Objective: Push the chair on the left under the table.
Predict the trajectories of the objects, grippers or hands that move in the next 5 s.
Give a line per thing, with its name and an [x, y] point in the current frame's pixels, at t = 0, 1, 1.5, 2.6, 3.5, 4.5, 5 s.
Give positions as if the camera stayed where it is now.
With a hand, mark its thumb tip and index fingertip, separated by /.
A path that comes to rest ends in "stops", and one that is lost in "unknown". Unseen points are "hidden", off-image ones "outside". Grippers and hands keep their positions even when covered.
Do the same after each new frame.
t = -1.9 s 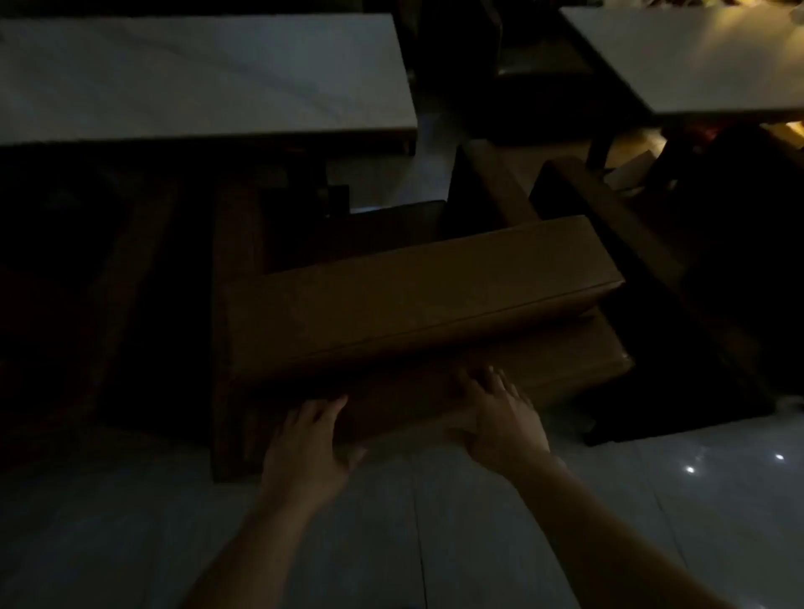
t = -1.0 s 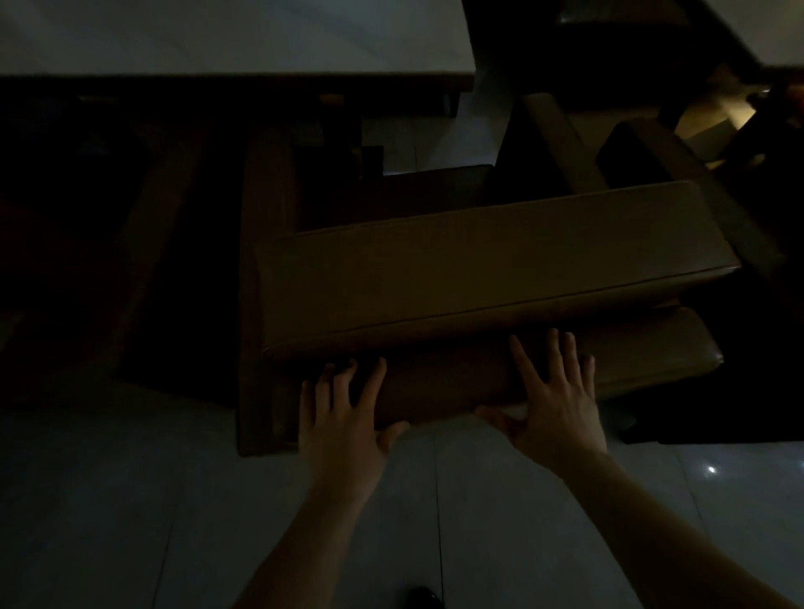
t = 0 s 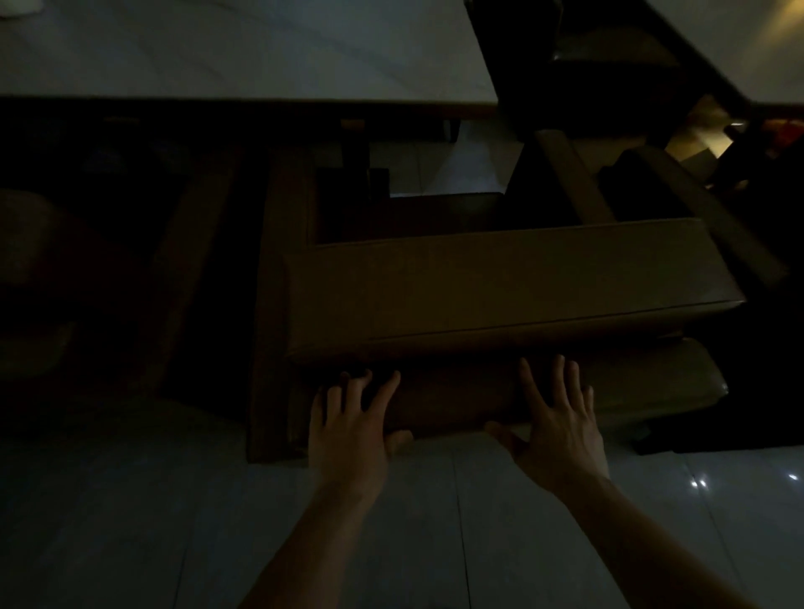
brown leather armchair: [490, 299] [463, 287] stops
brown leather armchair: [760, 264] [760, 264] [760, 264] [760, 264] [760, 264] outside outside
left hand: [412, 424]/[392, 369] [448, 419]/[409, 349] [715, 514]/[613, 356] outside outside outside outside
right hand: [490, 420]/[529, 358] [518, 429]/[531, 353] [764, 552]/[785, 411] outside outside outside outside

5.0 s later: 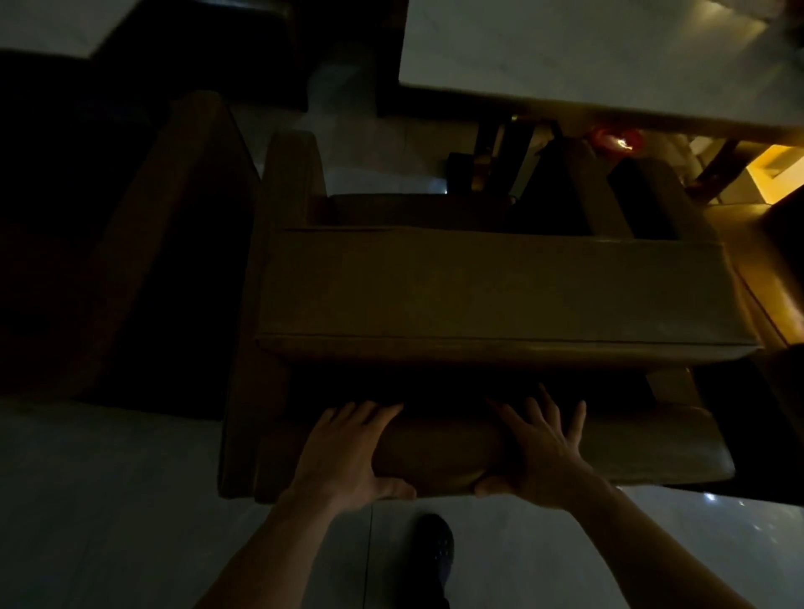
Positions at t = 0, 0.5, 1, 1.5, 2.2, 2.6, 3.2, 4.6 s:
brown leather armchair: [490, 314] [484, 268] [480, 262] [445, 257] stops
brown leather armchair: [769, 314] [769, 314] [769, 314] [769, 314] [769, 314] [769, 314] [769, 314] outside
left hand: [418, 490]/[400, 397] [410, 409]/[398, 337] [412, 398]/[393, 320] [471, 427]/[440, 327] outside outside outside outside
right hand: [473, 489]/[487, 388] [461, 406]/[475, 327] [459, 396]/[482, 315] [536, 424]/[574, 336] outside outside outside outside

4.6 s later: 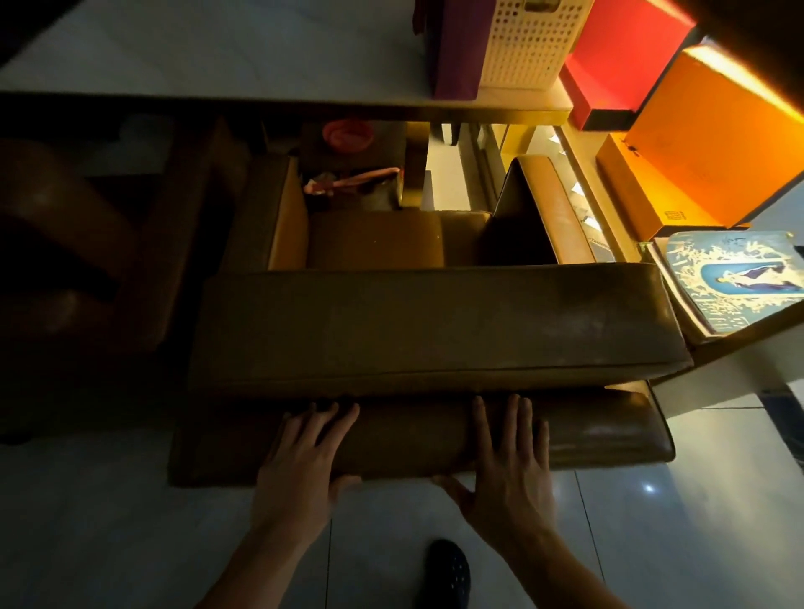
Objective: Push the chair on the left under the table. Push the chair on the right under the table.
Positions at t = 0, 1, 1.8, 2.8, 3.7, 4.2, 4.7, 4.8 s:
brown leather armchair: [82, 257] [82, 257] [82, 257] [82, 257] [82, 257] [82, 257] outside outside
brown leather armchair: [433, 333] [428, 243] [429, 256] [429, 265] stops
left hand: [362, 475]/[355, 402] [376, 345]/[368, 288] [367, 360]/[362, 303] [307, 334]/[278, 271] outside outside outside outside
right hand: [431, 474]/[483, 399] [452, 339]/[473, 283] [446, 348]/[469, 295] [411, 335]/[427, 274] outside outside outside outside

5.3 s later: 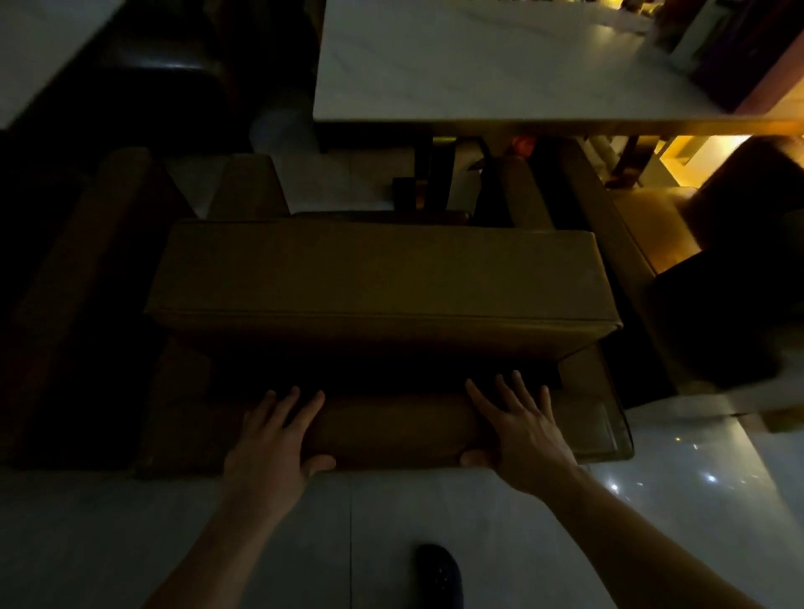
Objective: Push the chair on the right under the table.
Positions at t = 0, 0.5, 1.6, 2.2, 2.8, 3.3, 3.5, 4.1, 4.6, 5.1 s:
brown leather armchair: [63, 314] [63, 314] [63, 314] [63, 314] [63, 314] [63, 314] [63, 314] outside outside outside
brown leather armchair: [383, 301] [380, 275] [141, 288] stops
left hand: [339, 449]/[320, 383] [342, 404]/[323, 346] [305, 420]/[283, 361] outside outside outside outside outside outside outside
right hand: [458, 451]/[472, 374] [454, 407]/[469, 336] [431, 411]/[443, 343] outside outside outside outside outside outside outside

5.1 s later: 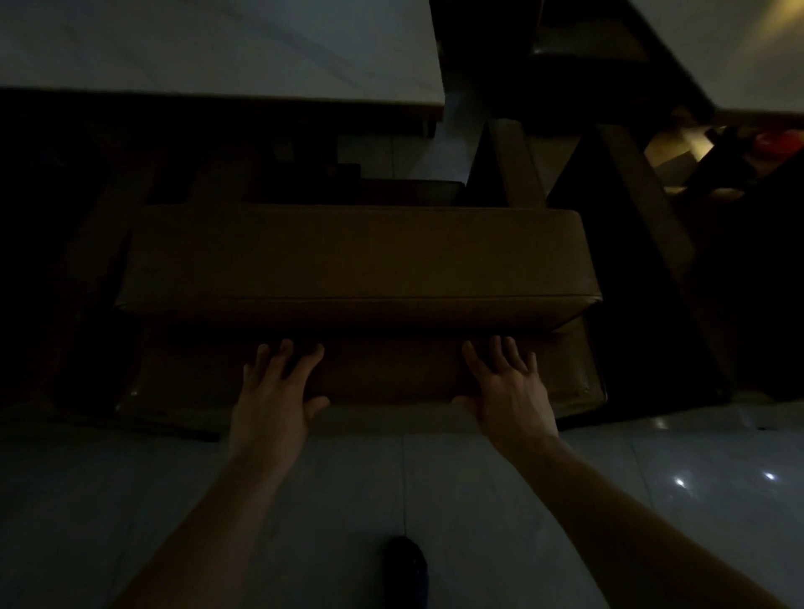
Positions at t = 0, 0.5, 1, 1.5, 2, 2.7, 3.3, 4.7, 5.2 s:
brown leather armchair: [358, 270] [368, 283] [413, 297] [429, 288] [431, 285] [427, 292] [429, 293] [414, 299] [414, 299]
left hand: [325, 390]/[315, 342] [321, 407]/[312, 357] [322, 403]/[312, 349] [252, 399]/[232, 343] [217, 403]/[209, 350] [213, 409]/[208, 357] [213, 408]/[210, 355] outside outside
right hand: [453, 391]/[468, 336] [454, 401]/[469, 347] [450, 398]/[464, 344] [334, 413]/[358, 340] [318, 410]/[354, 352] [310, 406]/[353, 360] [314, 412]/[348, 357] outside outside

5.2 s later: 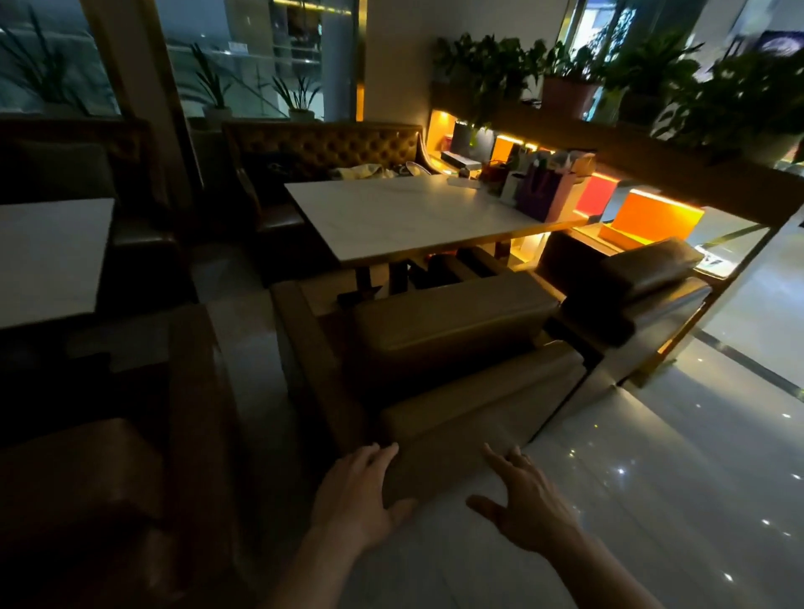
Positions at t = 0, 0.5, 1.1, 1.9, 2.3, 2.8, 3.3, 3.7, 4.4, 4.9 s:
brown leather armchair: [440, 345] [440, 345] [450, 338] [447, 353] [444, 365] [434, 355] [434, 350] stops
left hand: [419, 495]/[396, 435] [479, 409]/[454, 366] [473, 413]/[442, 372] [454, 438]/[427, 399] [448, 462]/[421, 415] [438, 450]/[411, 404] [436, 449]/[411, 404] [435, 449]/[411, 403] [431, 442]/[406, 398] [430, 443]/[406, 399]
right hand: [466, 496]/[487, 436] [514, 408]/[518, 373] [505, 394]/[497, 352] [496, 424]/[484, 381] [492, 440]/[480, 392] [483, 427]/[472, 381] [481, 426]/[473, 379] [481, 425]/[475, 378] [476, 418]/[469, 375] [475, 421]/[469, 377]

